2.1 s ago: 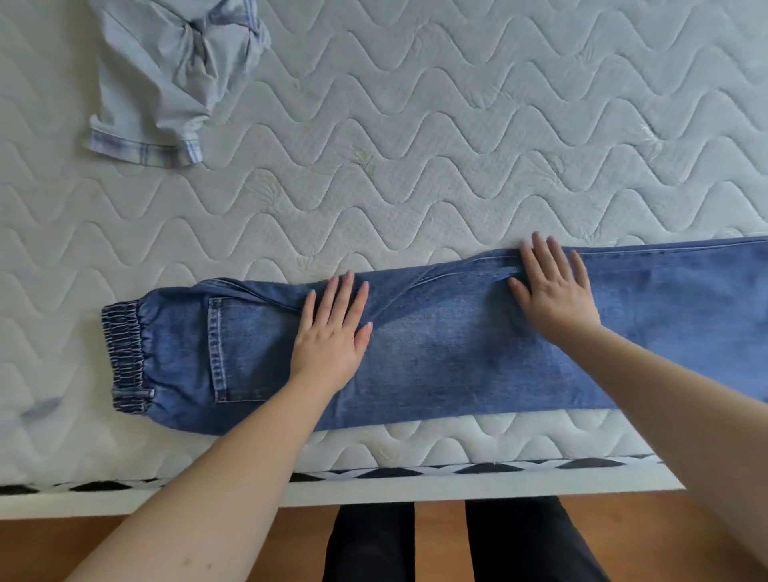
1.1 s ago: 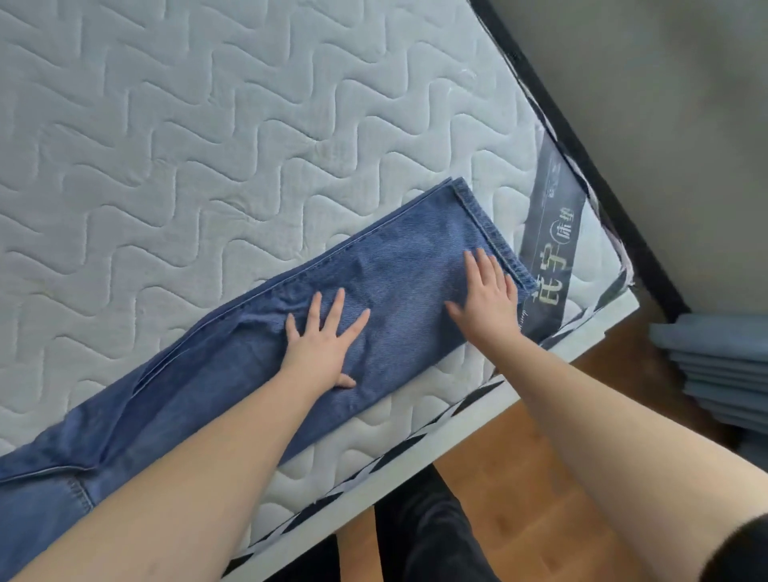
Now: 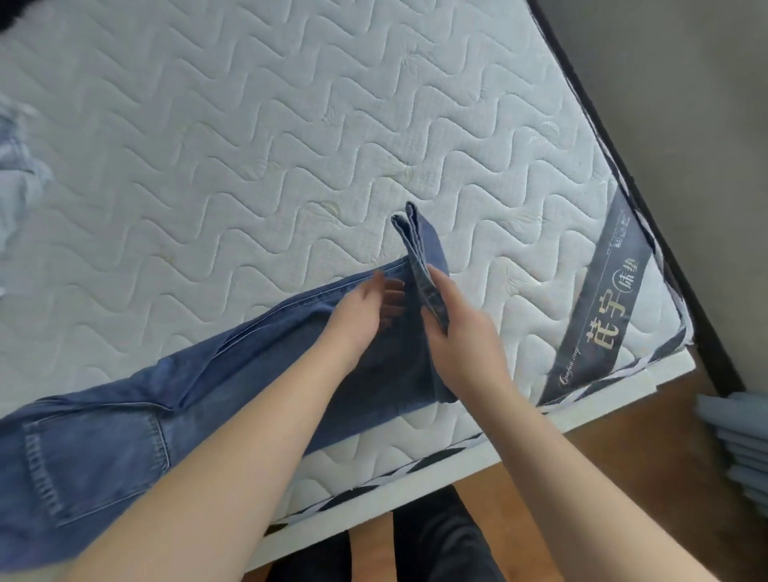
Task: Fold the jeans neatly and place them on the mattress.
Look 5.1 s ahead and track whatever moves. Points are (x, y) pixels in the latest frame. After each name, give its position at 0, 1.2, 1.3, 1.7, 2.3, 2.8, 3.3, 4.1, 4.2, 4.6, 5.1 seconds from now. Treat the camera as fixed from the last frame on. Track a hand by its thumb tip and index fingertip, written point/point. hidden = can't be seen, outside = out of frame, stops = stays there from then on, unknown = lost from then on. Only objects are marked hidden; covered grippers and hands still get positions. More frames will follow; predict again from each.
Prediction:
blue jeans: (246, 390) (204, 417) (201, 418) (200, 417) (201, 418) (198, 418) (191, 424) (167, 432) stops
left hand: (382, 272)/(408, 291) (160, 412)/(163, 407) (173, 415)/(168, 413) (179, 440)/(162, 416) (193, 487)/(191, 465) (187, 482)/(185, 468) (165, 467)/(179, 459) (217, 392)/(208, 350) (222, 391)/(213, 349) (276, 383)/(272, 344) (242, 423)/(230, 384)
right hand: (427, 306)/(426, 258) (209, 438)/(198, 400) (213, 428)/(203, 390) (224, 442)/(212, 412) (226, 487)/(220, 476) (225, 485)/(222, 473) (242, 495)/(228, 486) (318, 411)/(324, 368) (336, 405)/(350, 361) (291, 336)/(292, 299) (333, 383)/(327, 345)

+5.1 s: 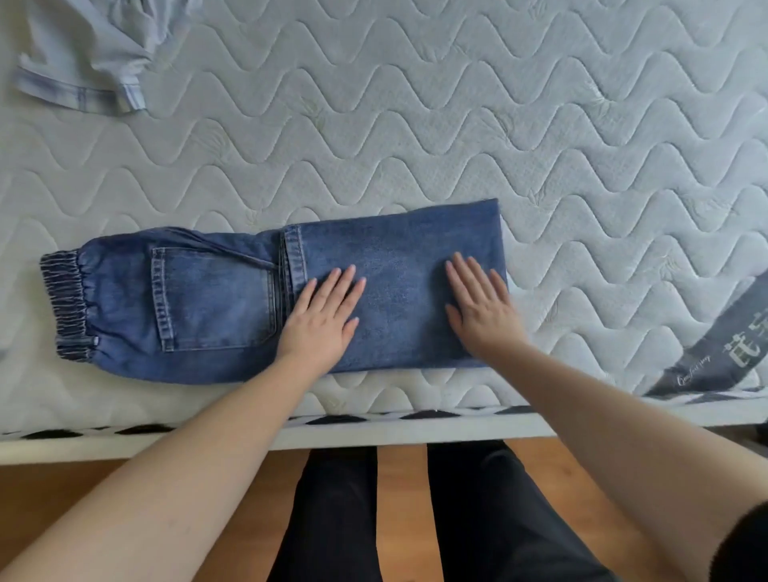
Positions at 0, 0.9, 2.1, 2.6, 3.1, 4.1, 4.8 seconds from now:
blue jeans: (286, 300) (286, 300) (228, 305) (210, 315) (387, 283) (401, 291) (398, 282)
left hand: (355, 313)/(353, 272) (227, 349)/(223, 319) (44, 313)/(39, 299) (118, 332)/(113, 295) (390, 296)/(371, 279) (411, 246)/(403, 223) (399, 255)/(402, 220)
right hand: (452, 305)/(455, 266) (296, 277)/(292, 264) (300, 246)/(289, 244) (293, 236)/(274, 248) (369, 271)/(370, 272) (463, 276)/(473, 256) (430, 273)/(438, 233)

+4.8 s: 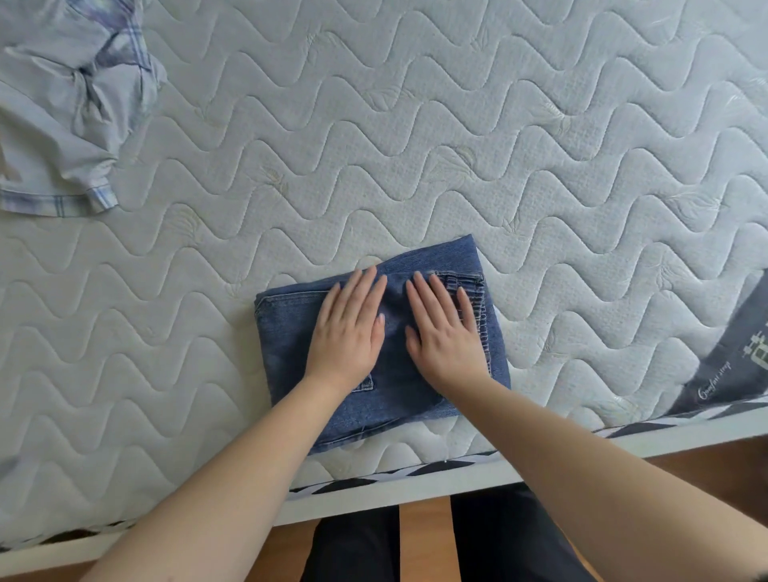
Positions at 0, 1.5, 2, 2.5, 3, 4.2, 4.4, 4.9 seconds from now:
blue jeans: (382, 342) (376, 355) (238, 508) outside hidden hidden hidden hidden
left hand: (378, 315)/(376, 279) (297, 385)/(279, 373) (90, 553)/(36, 507) outside unknown
right hand: (414, 326)/(415, 284) (438, 336)/(463, 306) (368, 464)/(402, 403) outside unknown

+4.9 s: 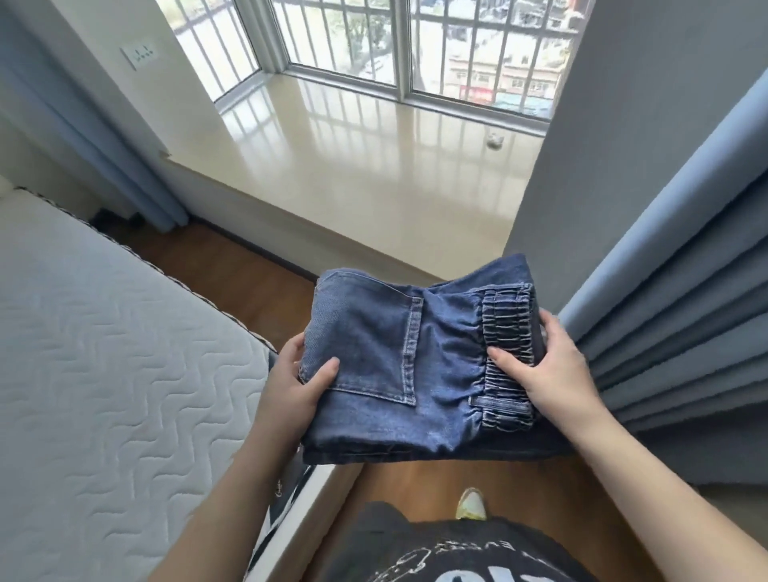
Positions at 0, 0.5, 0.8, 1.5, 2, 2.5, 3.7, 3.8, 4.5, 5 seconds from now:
blue jeans: (426, 366) (319, 297) (272, 272) (223, 212) (164, 242) (115, 275) (140, 336) stops
left hand: (342, 362)/(326, 335) (242, 315)/(222, 302) (198, 296)/(178, 289) (169, 242)/(148, 234) (116, 279)/(93, 281) (63, 313)/(41, 314) (77, 352)/(71, 370) (81, 351)/(83, 366) (100, 344)/(87, 343) (124, 365)/(105, 372)
right hand: (487, 352)/(517, 310) (358, 269)/(370, 233) (305, 240)/(314, 209) (238, 175)/(237, 157) (171, 203)/(167, 187) (120, 237)/(129, 234) (144, 297)/(167, 284) (148, 297)/(168, 287) (122, 320)/(102, 315) (141, 300)/(134, 291)

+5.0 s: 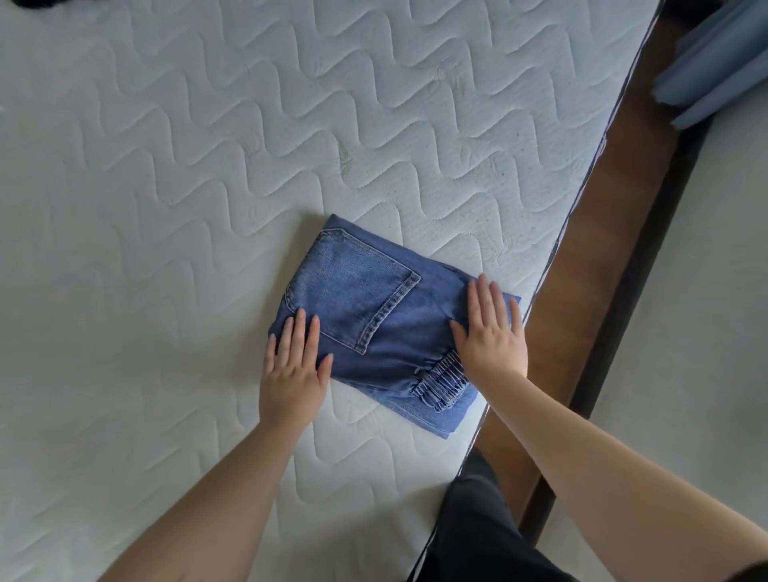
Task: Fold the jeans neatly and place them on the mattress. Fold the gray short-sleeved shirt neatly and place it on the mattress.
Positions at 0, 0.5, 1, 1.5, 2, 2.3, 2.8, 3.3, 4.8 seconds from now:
left hand: (323, 355)/(306, 320) (399, 445)/(392, 406) outside outside outside unknown
right hand: (457, 318)/(478, 281) (456, 442)/(460, 397) outside/(436, 540) outside outside outside outside outside outside

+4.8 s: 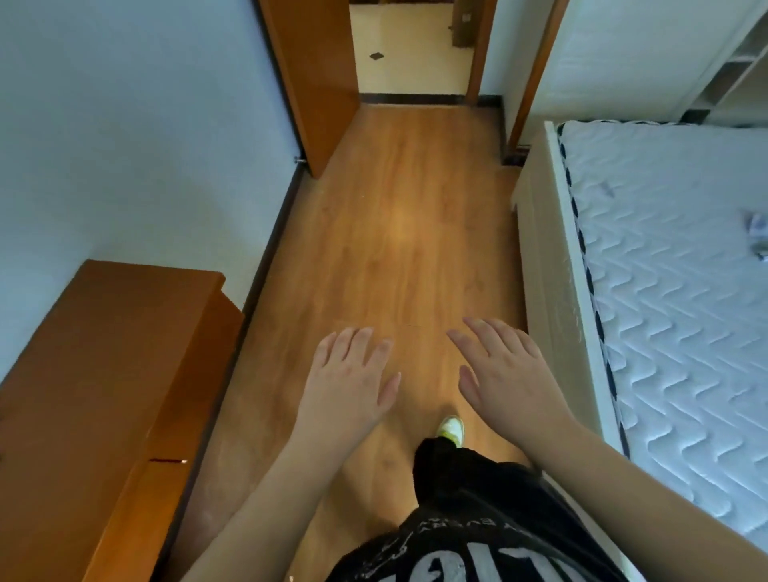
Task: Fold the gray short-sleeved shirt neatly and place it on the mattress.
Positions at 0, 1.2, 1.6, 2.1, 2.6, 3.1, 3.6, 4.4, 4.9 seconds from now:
gray short-sleeved shirt with plaid trim: (758, 234) (758, 234) (758, 234) (758, 234) (758, 234) (758, 234) (758, 234) outside outside
left hand: (396, 372)/(383, 344) (509, 94)/(515, 83) (601, 67)/(613, 59) (711, 49)/(729, 44) outside outside outside (723, 238)/(727, 242) (666, 208)/(656, 211)
right hand: (466, 368)/(461, 339) (535, 120)/(550, 101) (619, 107)/(641, 91) (719, 87)/(753, 76) (767, 93)/outside outside outside (755, 257)/(755, 260) (692, 231)/(686, 234)

